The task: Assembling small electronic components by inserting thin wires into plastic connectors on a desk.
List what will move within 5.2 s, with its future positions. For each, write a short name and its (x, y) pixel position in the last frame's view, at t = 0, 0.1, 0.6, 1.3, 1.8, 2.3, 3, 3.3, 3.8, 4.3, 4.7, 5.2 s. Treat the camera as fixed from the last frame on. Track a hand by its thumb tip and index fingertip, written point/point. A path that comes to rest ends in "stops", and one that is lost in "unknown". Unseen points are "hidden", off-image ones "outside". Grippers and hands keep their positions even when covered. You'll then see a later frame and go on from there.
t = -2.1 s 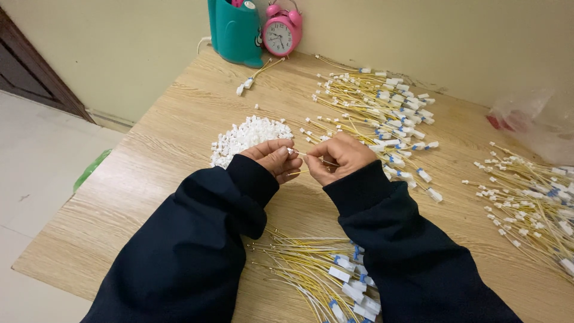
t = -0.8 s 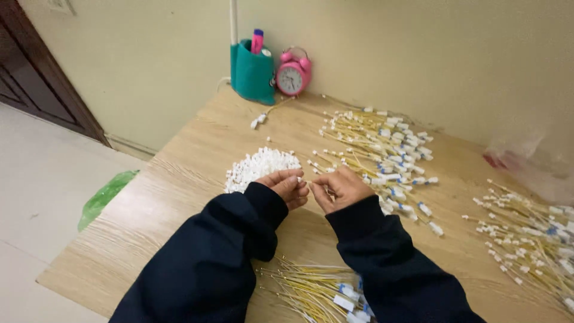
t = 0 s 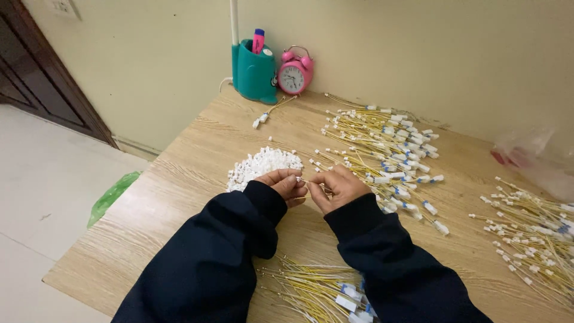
yellow and white wire lead with plug: (316, 186) (315, 186) (313, 189) (308, 185) (306, 179) (309, 177) (308, 180) (308, 178) (307, 180) (307, 181) (307, 181) (376, 175)
right hand: (310, 181)/(311, 183) (311, 181)/(311, 182) (307, 184)/(308, 185) (297, 182)/(297, 179) (303, 182)/(303, 185) (307, 181)/(308, 183) (308, 185)/(309, 184) (306, 181)/(307, 182) (305, 181)/(308, 183) (303, 180)/(306, 183) (303, 181)/(306, 181) (373, 176)/(378, 160)

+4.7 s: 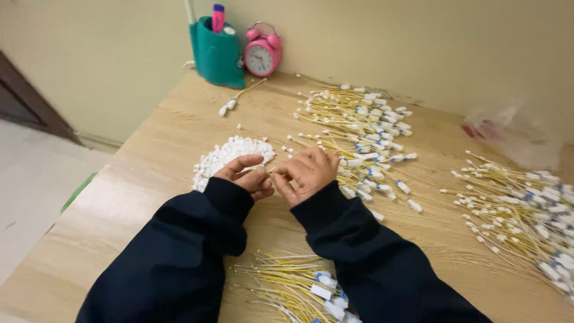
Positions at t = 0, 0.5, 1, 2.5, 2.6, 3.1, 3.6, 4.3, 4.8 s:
yellow and white wire lead with plug: (279, 171) (351, 160) hidden hidden hidden hidden hidden hidden hidden
yellow and white wire lead with plug: hidden hidden (317, 259) (296, 179) (304, 181) (280, 174) (287, 171) stops
left hand: (262, 172)/(260, 160) (263, 169)/(262, 161) (267, 171)/(267, 162) (275, 164)/(275, 173) (271, 161)/(271, 170) (273, 166)/(271, 172) (269, 165)/(269, 167) (253, 155)/(251, 147) (249, 188)/(251, 178)
right hand: (273, 173)/(277, 172) (348, 161)/(352, 144) (335, 265)/(334, 250) (306, 189)/(305, 184) (313, 190)/(313, 185) (280, 177)/(281, 174) (284, 167)/(287, 174) (284, 173)/(288, 176) (288, 171)/(291, 171)

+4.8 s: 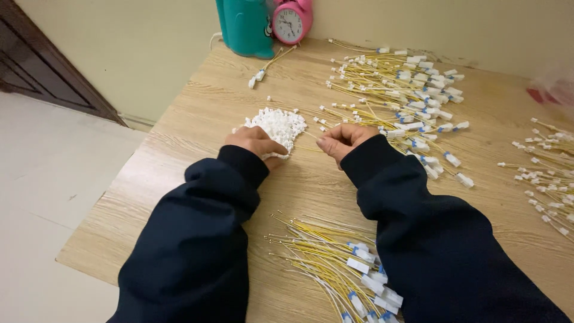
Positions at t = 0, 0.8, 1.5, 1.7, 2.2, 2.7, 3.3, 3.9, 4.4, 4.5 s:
yellow and white wire lead with plug: (321, 144) (321, 144) (319, 144) (320, 137) (318, 142) (312, 154) (307, 140) (306, 132) stops
small white plastic connector: hidden hidden hidden hidden hidden (260, 133) (275, 131) (280, 131) stops
left hand: (280, 159)/(283, 149) (288, 157)/(284, 151) (291, 159)/(286, 152) (291, 157)/(290, 150) (256, 134)/(251, 116) (256, 132)/(260, 123) (272, 135)/(273, 126) (276, 135)/(278, 125) stops
right hand: (321, 141)/(324, 141) (319, 142)/(322, 141) (316, 141)/(319, 142) (318, 138)/(320, 139) (319, 143)/(319, 137) (309, 151)/(310, 147) (306, 137)/(307, 133) (306, 134)/(307, 130) (302, 131)/(302, 126) (299, 134)/(300, 129)

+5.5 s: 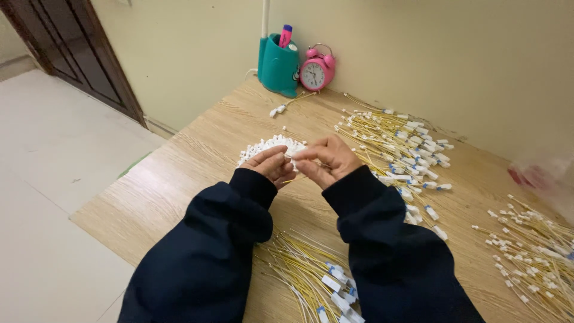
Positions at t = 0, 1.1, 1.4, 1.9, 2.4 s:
right hand: (299, 161)/(299, 157) (305, 164)/(308, 167) stops

